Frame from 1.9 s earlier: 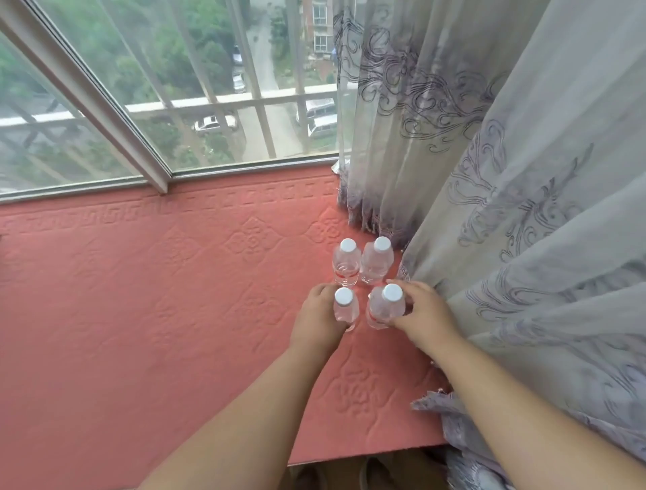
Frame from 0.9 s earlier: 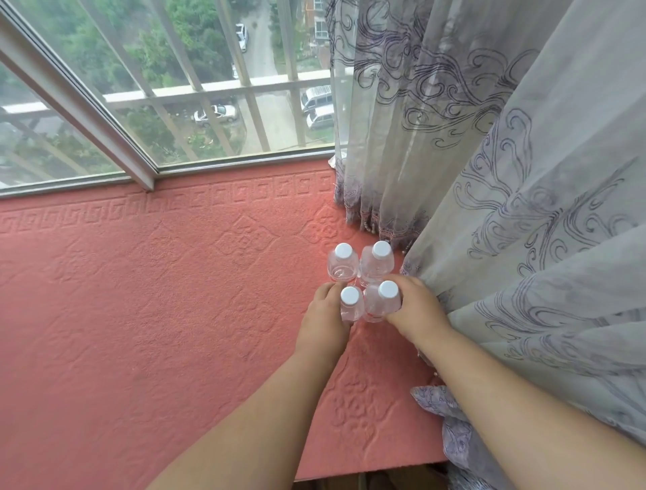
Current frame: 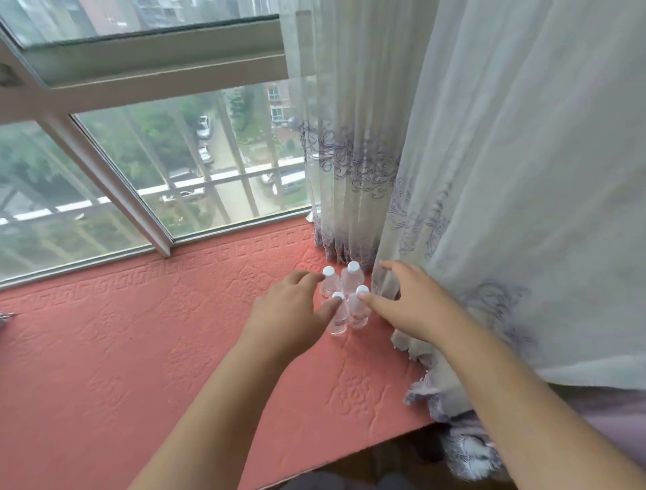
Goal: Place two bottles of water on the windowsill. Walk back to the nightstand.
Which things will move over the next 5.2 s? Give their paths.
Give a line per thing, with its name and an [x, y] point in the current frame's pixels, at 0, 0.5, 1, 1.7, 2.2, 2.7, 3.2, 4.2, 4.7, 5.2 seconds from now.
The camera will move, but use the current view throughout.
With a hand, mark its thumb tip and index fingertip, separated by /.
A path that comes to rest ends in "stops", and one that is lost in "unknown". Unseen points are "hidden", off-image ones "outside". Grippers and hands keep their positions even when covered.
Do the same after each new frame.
left hand: [339, 295]/[323, 272] [403, 369]/[402, 299] unknown
right hand: [358, 291]/[377, 259] [450, 418]/[516, 353] unknown

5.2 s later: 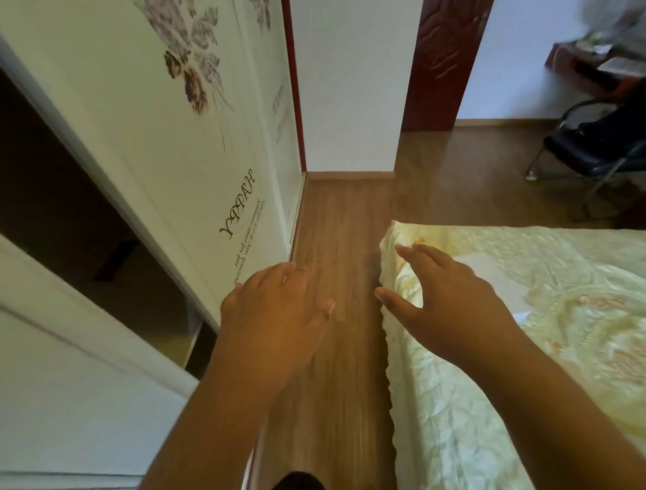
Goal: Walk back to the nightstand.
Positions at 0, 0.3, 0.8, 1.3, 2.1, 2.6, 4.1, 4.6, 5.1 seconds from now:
left hand: [329, 294]/[304, 262] [323, 246]/[306, 223] [296, 157]/[288, 146] [317, 120]/[305, 110] [354, 89]/[343, 81] [343, 66]/[336, 62] [412, 34]/[412, 30] [435, 21]/[439, 18] [461, 21]/[467, 17]
right hand: [374, 285]/[396, 238] [369, 239]/[389, 207] [334, 158]/[355, 143] [351, 123]/[366, 111] [379, 89]/[389, 81] [359, 66]/[372, 58] [423, 36]/[438, 29] [441, 26]/[460, 19] [469, 25]/[488, 21]

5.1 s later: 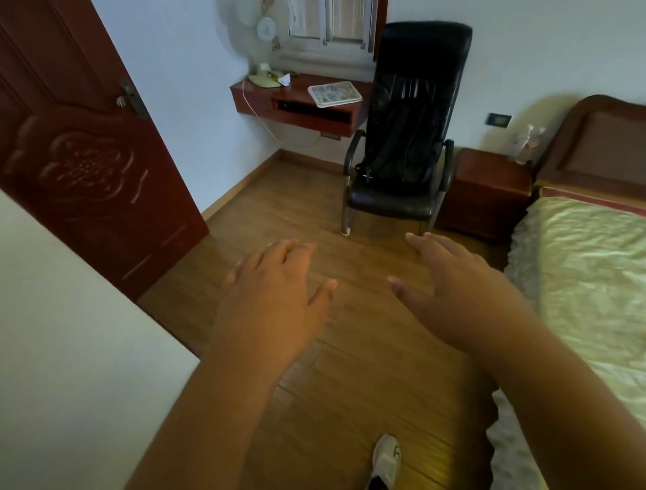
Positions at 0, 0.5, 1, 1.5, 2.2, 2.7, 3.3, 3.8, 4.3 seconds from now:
left hand: [336, 275]/[315, 233] [413, 176]/[396, 153] [441, 135]/[433, 116] [452, 100]/[452, 89] [523, 71]/[518, 60] [542, 73]/[538, 67] [559, 61]/[558, 56] [572, 50]/[565, 46] [563, 65]/[556, 62]
right hand: [384, 276]/[407, 224] [444, 174]/[461, 144] [474, 138]/[496, 121] [496, 110]/[525, 99] [553, 76]/[574, 66] [571, 73]/[589, 67] [584, 62]/[605, 59] [598, 51]/[611, 47] [587, 64]/[596, 62]

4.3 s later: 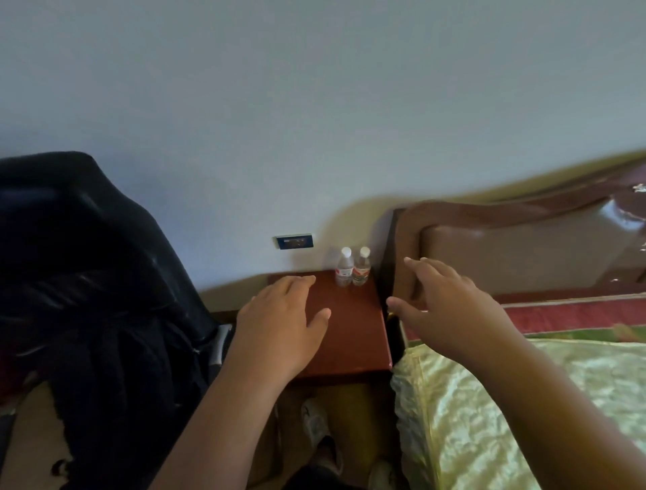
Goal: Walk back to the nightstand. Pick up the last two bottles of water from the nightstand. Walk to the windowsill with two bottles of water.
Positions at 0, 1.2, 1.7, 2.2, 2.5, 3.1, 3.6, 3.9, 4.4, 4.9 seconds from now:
cloudy water bottle with red label: [345, 268] [345, 268] [346, 265] [340, 280] [333, 267] [296, 151] [264, 134] [252, 148] [208, 155] [133, 202]
clear water bottle with red label: [361, 267] [361, 267] [364, 265] [360, 281] [360, 270] [348, 154] [320, 133] [310, 152] [296, 160] [226, 175]
left hand: [329, 302]/[312, 266] [343, 270]/[328, 252] [352, 275]/[342, 249] [343, 282]/[338, 269] [341, 269]/[328, 247] [312, 157]/[289, 104] [277, 126]/[254, 88] [260, 151]/[235, 99] [217, 166]/[189, 111] [154, 206]/[100, 161]
right hand: [388, 295]/[406, 252] [359, 269]/[378, 250] [360, 277]/[360, 258] [350, 280]/[363, 271] [349, 271]/[362, 254] [334, 147]/[344, 107] [295, 136]/[310, 85] [283, 160]/[288, 101] [259, 163]/[278, 111] [189, 182]/[195, 131]

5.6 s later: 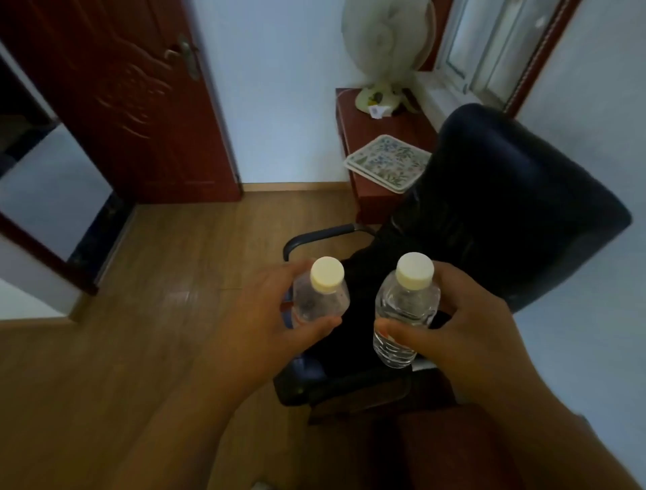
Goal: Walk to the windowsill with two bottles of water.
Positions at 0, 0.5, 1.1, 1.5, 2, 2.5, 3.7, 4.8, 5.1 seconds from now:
cloudy water bottle with red label: [320, 298] outside outside outside outside outside outside hidden outside
clear water bottle with red label: [405, 311] [62, 349] outside outside outside outside outside outside outside
left hand: [338, 327]/[320, 263] outside outside outside unknown
right hand: [381, 334]/[402, 268] [33, 393]/[58, 313] outside outside outside outside outside outside outside

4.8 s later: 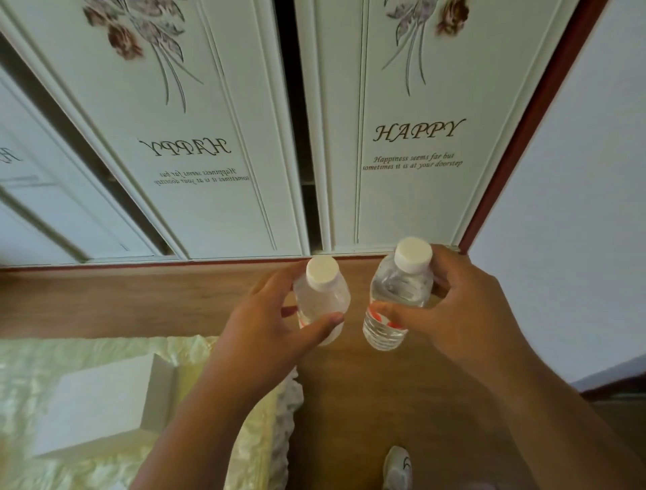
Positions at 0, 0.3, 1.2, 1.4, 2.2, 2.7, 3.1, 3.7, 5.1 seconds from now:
cloudy water bottle with red label: [322, 300] [369, 250] [343, 142] [310, 134] [207, 127] [219, 111] [204, 119] [133, 119] [59, 108]
clear water bottle with red label: [397, 295] [444, 235] [382, 133] [347, 128] [239, 110] [236, 104] [222, 104] [159, 102] [75, 90]
left hand: [345, 321]/[314, 259] [393, 266]/[356, 219] [355, 149]/[342, 125] [321, 140]/[308, 119] [225, 126]/[191, 119] [237, 110]/[202, 106] [222, 118]/[188, 113] [150, 116]/[115, 116] [75, 103]/[38, 108]
right hand: [377, 308]/[403, 258] [424, 251]/[441, 200] [368, 144]/[384, 118] [334, 137]/[349, 112] [237, 117]/[229, 103] [237, 109]/[220, 99] [224, 110]/[207, 100] [160, 110]/[144, 96] [78, 95]/[56, 86]

